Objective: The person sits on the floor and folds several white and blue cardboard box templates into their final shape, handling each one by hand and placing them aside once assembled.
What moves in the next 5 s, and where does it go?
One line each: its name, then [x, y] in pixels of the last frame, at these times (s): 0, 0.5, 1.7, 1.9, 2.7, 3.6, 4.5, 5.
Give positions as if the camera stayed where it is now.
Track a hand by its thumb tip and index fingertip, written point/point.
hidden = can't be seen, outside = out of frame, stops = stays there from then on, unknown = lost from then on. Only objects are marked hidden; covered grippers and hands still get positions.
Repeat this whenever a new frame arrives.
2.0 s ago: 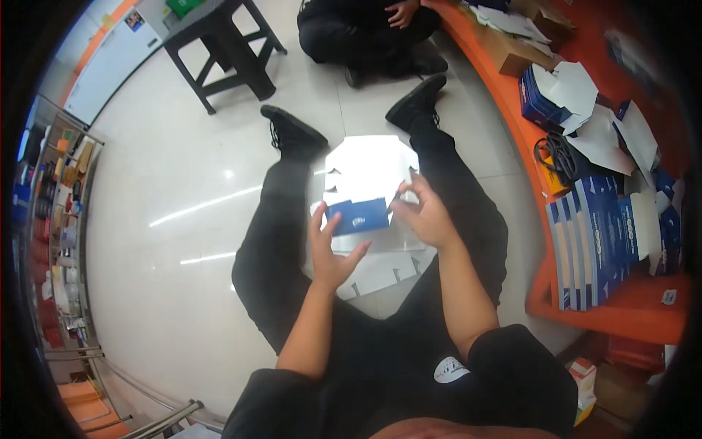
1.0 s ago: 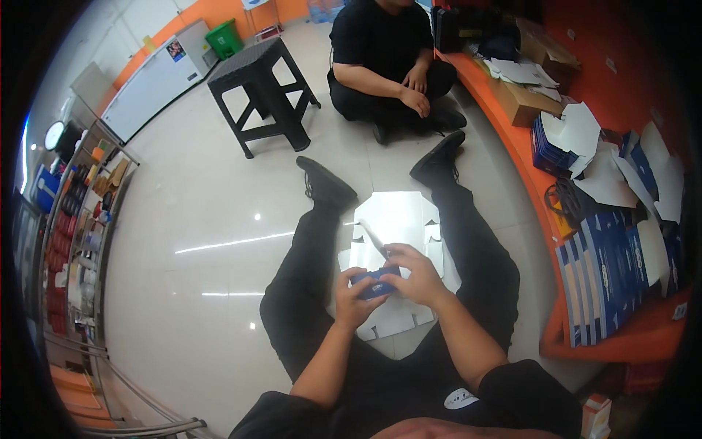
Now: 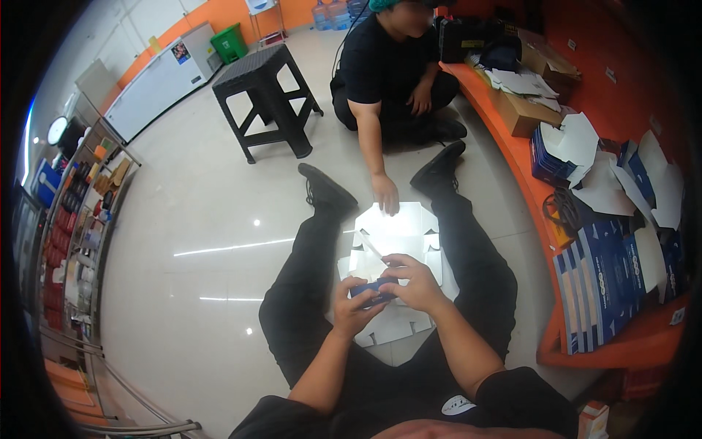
blue and white cardboard box: [373, 283] [379, 280] [427, 266] [430, 278] [405, 259] [405, 267] hidden [657, 170]
blue and white cardboard box: hidden hidden [381, 241] [381, 241] [381, 241] [381, 241] [381, 241] [400, 254]
left hand: [382, 301]/[375, 290] [388, 298]/[377, 288] [412, 300]/[412, 289] [413, 308]/[412, 294] [396, 295]/[384, 283] [407, 300]/[387, 257] [380, 267]/[360, 238] [370, 275]/[344, 263]
right hand: [384, 286]/[382, 274] [397, 270]/[400, 264] [439, 277]/[442, 263] [438, 293]/[442, 278] [409, 265]/[411, 248] [410, 272]/[406, 258] [601, 200]/[641, 198] [431, 275]/[441, 255]

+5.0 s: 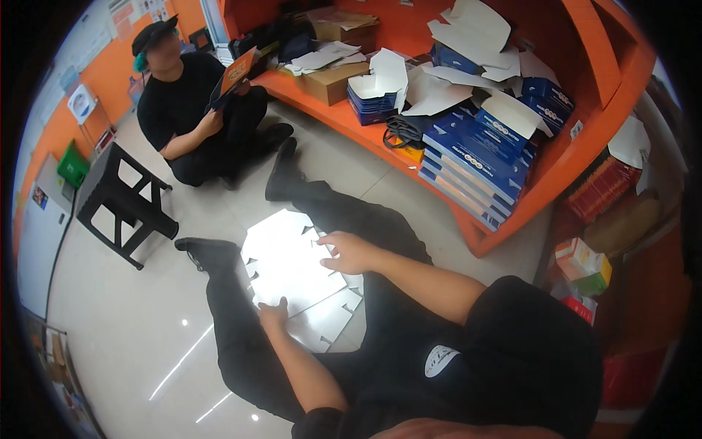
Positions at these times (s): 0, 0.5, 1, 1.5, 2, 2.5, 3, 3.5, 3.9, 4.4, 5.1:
blue and white cardboard box: [467, 44] [469, 79] [408, 88] [261, 283] [276, 269] [326, 300] [335, 258] [339, 260] [329, 263] [315, 247] [309, 253]
blue and white cardboard box: [293, 261] [287, 264] [251, 272] stops
left hand: [285, 295]/[261, 301] [281, 296]/[265, 303] [280, 275]/[267, 272] [245, 288]/[251, 269] [263, 280]/[285, 264] [305, 301]/[295, 287] [336, 292]/[314, 264] [340, 290]/[329, 268] [323, 289]/[317, 272] [303, 289]/[294, 273] [298, 285]/[290, 268]
right hand: [323, 259]/[321, 239] [413, 98]/[428, 65] [461, 90]/[465, 54] [310, 285]/[283, 271] [312, 308]/[290, 290] [310, 270]/[292, 257] [335, 236]/[338, 230] [338, 256]/[337, 244] [335, 259]/[328, 250] [305, 243]/[305, 231] [295, 255]/[290, 246]

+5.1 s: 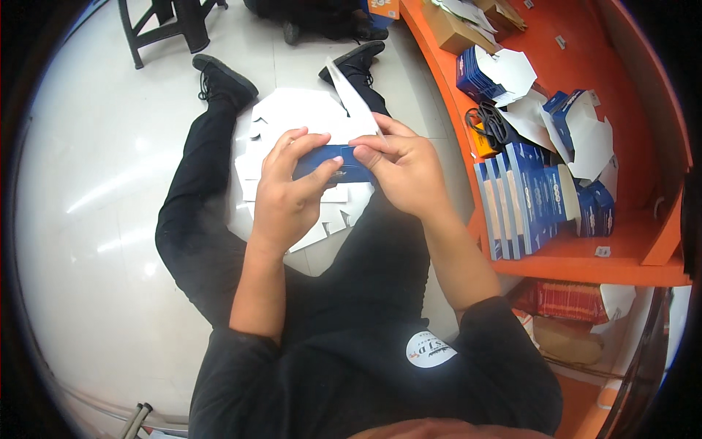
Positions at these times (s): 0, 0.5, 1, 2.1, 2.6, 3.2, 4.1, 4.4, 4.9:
blue and white cardboard box: [342, 154] [342, 159] [342, 144] [372, 158] [578, 69] [551, 75] stops
blue and white cardboard box: [294, 123] [294, 123] [294, 123] [294, 123] [298, 145] [291, 144] [292, 141] [291, 143] [285, 140]
left hand: [324, 180]/[340, 157] [347, 195]/[337, 136] [344, 192]/[341, 165] [354, 188]/[358, 157] [265, 178]/[237, 166] [271, 179]/[248, 181] [274, 173]/[241, 166] [262, 178]/[228, 170] [261, 179]/[227, 171]
right hand: [355, 149]/[353, 136] [365, 182]/[358, 139] [365, 197]/[365, 148] [385, 163]/[376, 158] [396, 103]/[391, 95] [317, 182]/[336, 164] [304, 169]/[308, 161] [323, 163]/[326, 158] [296, 182]/[303, 165]

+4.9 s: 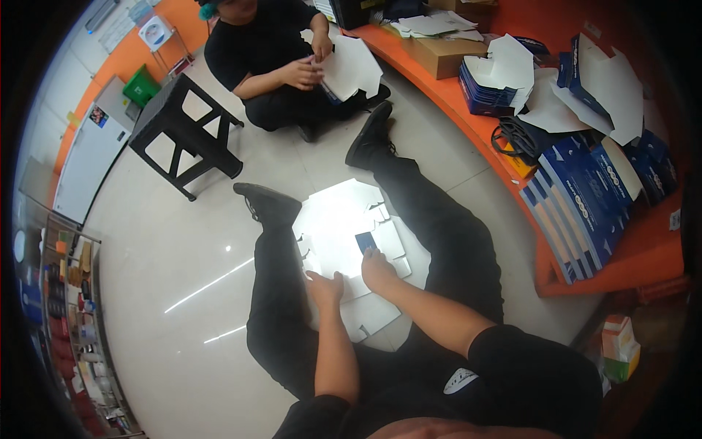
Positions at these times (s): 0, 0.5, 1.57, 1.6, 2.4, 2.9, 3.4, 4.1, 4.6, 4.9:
blue and white cardboard box: [344, 233] [349, 231] [349, 231] [349, 232] [317, 266] [330, 276] [312, 287] [319, 270] [339, 280] [386, 269]
left hand: [335, 272]/[304, 272] [341, 267]/[319, 263] [370, 267]/[340, 257] [370, 267]/[340, 258] [314, 263]/[315, 246] [348, 294]/[332, 246] [367, 295]/[350, 263] [377, 291]/[360, 259] [385, 305]/[377, 268] [391, 326]/[401, 301]
right hand: [368, 265]/[371, 247] [371, 263]/[375, 242] [383, 248]/[384, 244] [383, 247]/[385, 244] [381, 292]/[363, 270] [411, 330]/[385, 315] [397, 322]/[386, 301] [392, 308]/[386, 291] [392, 282]/[386, 252] [452, 188]/[426, 201]

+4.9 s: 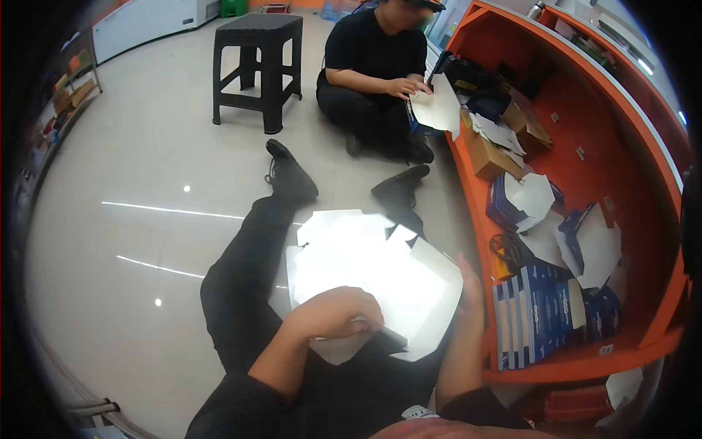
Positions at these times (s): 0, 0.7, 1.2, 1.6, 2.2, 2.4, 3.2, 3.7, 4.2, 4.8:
blue and white cardboard box: [384, 285] [411, 291] [376, 279] [403, 282] [374, 269] [379, 261] [390, 244] [404, 246] [397, 258] [397, 260]
left hand: [363, 334]/[384, 316] [394, 303]/[397, 301] [386, 301]/[389, 296] [371, 304]/[371, 284] [366, 294]/[362, 283] [367, 292]/[365, 283] [365, 283]/[358, 250] [366, 288]/[365, 273] [357, 287]/[361, 271] [357, 289]/[357, 282]
right hand: [458, 252]/[432, 253] [418, 293]/[433, 287] [397, 309]/[404, 296] [428, 292]/[432, 283] [388, 298]/[389, 294] [386, 300]/[387, 297] [478, 266]/[480, 252] [474, 256]/[471, 237] [463, 268]/[478, 243] [463, 272]/[468, 254]

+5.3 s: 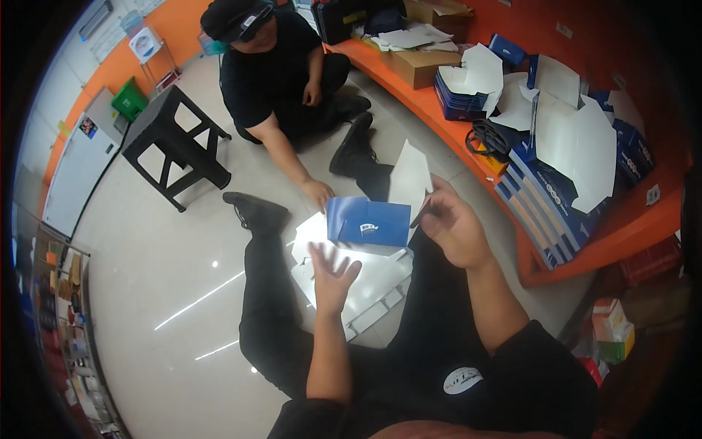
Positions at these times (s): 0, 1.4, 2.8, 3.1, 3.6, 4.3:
blue and white cardboard box: [375, 219] [375, 259] [539, 24] [599, 67] hidden hidden
left hand: [355, 261]/[330, 239] [378, 288]/[358, 264] [322, 259]/[294, 239] [339, 279]/[305, 274] [339, 275]/[307, 275] [331, 280]/[310, 281]
right hand: [421, 218]/[420, 205] [385, 264]/[389, 238] [496, 110]/[536, 81] [368, 246]/[379, 223] [391, 244]/[397, 226] [385, 243]/[389, 240]

